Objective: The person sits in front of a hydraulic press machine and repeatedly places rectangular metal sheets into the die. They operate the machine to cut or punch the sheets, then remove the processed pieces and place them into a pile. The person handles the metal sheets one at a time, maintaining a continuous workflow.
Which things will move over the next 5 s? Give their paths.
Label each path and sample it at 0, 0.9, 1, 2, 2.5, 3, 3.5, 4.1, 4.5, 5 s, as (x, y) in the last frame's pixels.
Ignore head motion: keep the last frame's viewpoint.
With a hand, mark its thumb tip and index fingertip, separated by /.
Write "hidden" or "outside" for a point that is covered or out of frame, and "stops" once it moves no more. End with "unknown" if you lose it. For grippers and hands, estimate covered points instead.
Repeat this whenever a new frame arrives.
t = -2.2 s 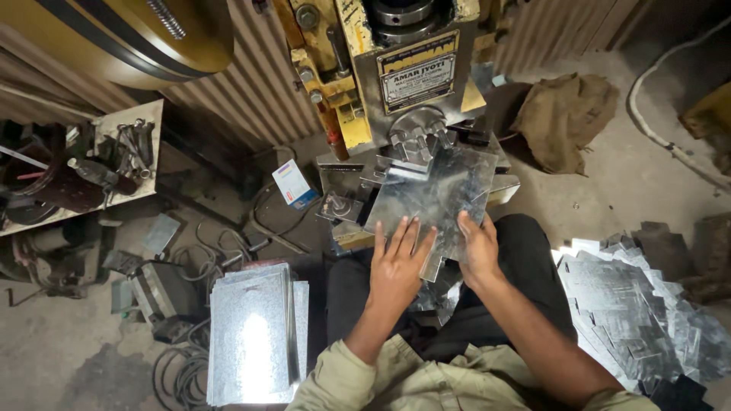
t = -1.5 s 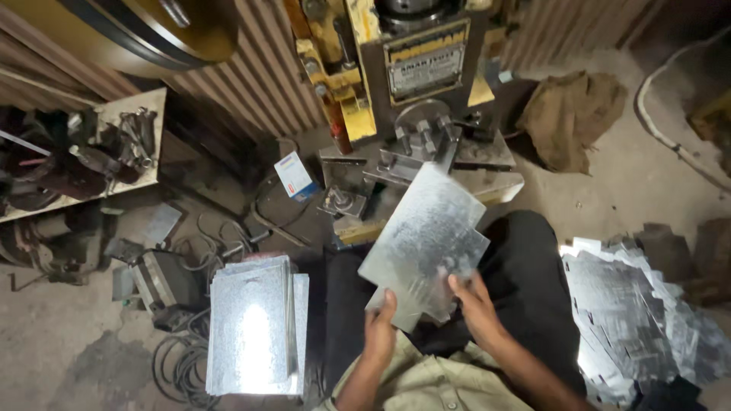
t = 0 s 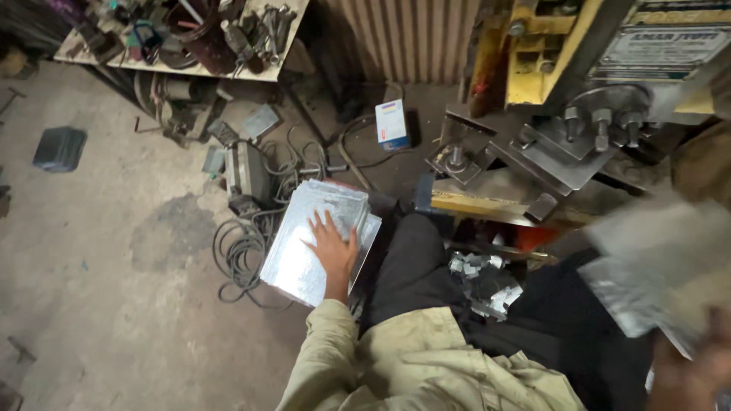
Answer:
galvanized metal sheet: (311, 242) (540, 273) (559, 280) (574, 225) (532, 263) (550, 222) (553, 227) (562, 275) (574, 213) (581, 224)
left hand: (357, 228)/(328, 211) (482, 240)/(487, 219) (512, 232)/(511, 200) (521, 251)/(559, 238) (479, 293)/(483, 283) (529, 248)/(519, 226) (533, 251)/(523, 228) (518, 351)/(551, 325) (551, 336)/(579, 278) (520, 254)/(563, 238)
right hand: (691, 291)/(695, 281) (552, 307)/(551, 291) (561, 310)/(562, 293) (592, 240)/(586, 228) (544, 304)/(546, 290) (604, 240)/(587, 227) (601, 245)/(641, 217) (572, 300)/(581, 290) (615, 225)/(610, 214) (644, 235)/(609, 213)

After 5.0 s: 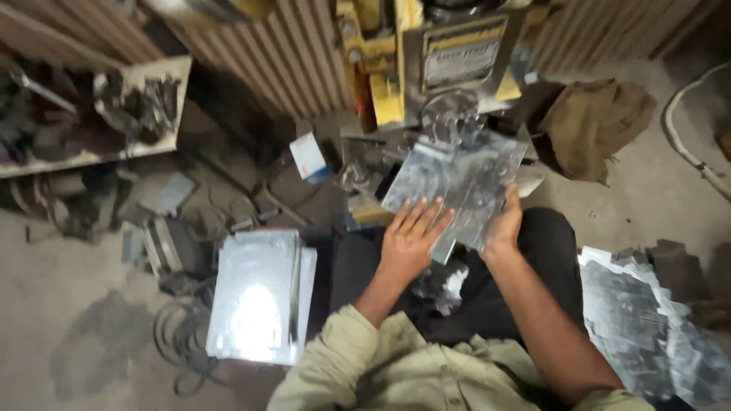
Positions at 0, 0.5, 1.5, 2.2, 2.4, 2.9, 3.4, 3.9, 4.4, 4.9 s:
galvanized metal sheet: (457, 192) (445, 234) (442, 188) (512, 251) (536, 272) (605, 332) stops
galvanized metal sheet: (257, 293) (257, 293) (257, 293) (257, 293) (245, 304) (351, 267) (451, 221) (448, 193) (442, 218) (427, 231)
left hand: (426, 233)/(452, 208) (404, 277)/(409, 270) (433, 226)/(431, 219) (304, 304)/(270, 289) (296, 307)/(281, 289) (311, 283)/(300, 268) (399, 215)/(390, 185) (417, 236)/(442, 210) (405, 276)/(403, 261) (443, 298)/(442, 285)
right hand: (513, 185)/(485, 176) (467, 269)/(465, 254) (482, 191)/(474, 182) (600, 262)/(596, 258) (575, 243)/(573, 240) (471, 281)/(464, 267) (472, 261)/(472, 244) (469, 225)/(465, 214) (463, 260)/(452, 252) (471, 254)/(468, 242)

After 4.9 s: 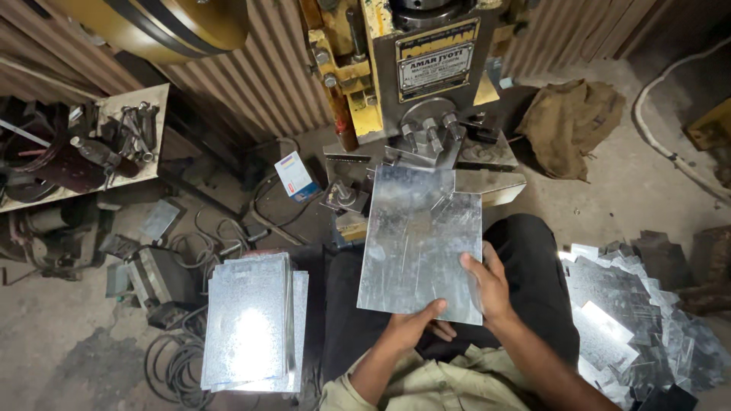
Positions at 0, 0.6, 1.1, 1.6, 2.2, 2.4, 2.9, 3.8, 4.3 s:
galvanized metal sheet: (420, 243) (429, 220) (433, 212) (453, 241) (447, 193) (447, 197) (438, 245) (442, 197) hidden
left hand: (442, 308)/(440, 295) (435, 252)/(426, 233) (438, 252)/(425, 234) (391, 316)/(443, 283) (430, 243)/(445, 215) (431, 247)/(445, 223) (415, 291)/(420, 283) (419, 228)/(421, 220) (296, 307)/(264, 295)
right hand: (466, 262)/(463, 250) (467, 220)/(468, 206) (494, 226)/(508, 196) (475, 267)/(482, 252) (468, 203)/(473, 191) (484, 205)/(474, 195) (465, 276)/(461, 267) (475, 211)/(471, 200) (600, 253)/(599, 239)

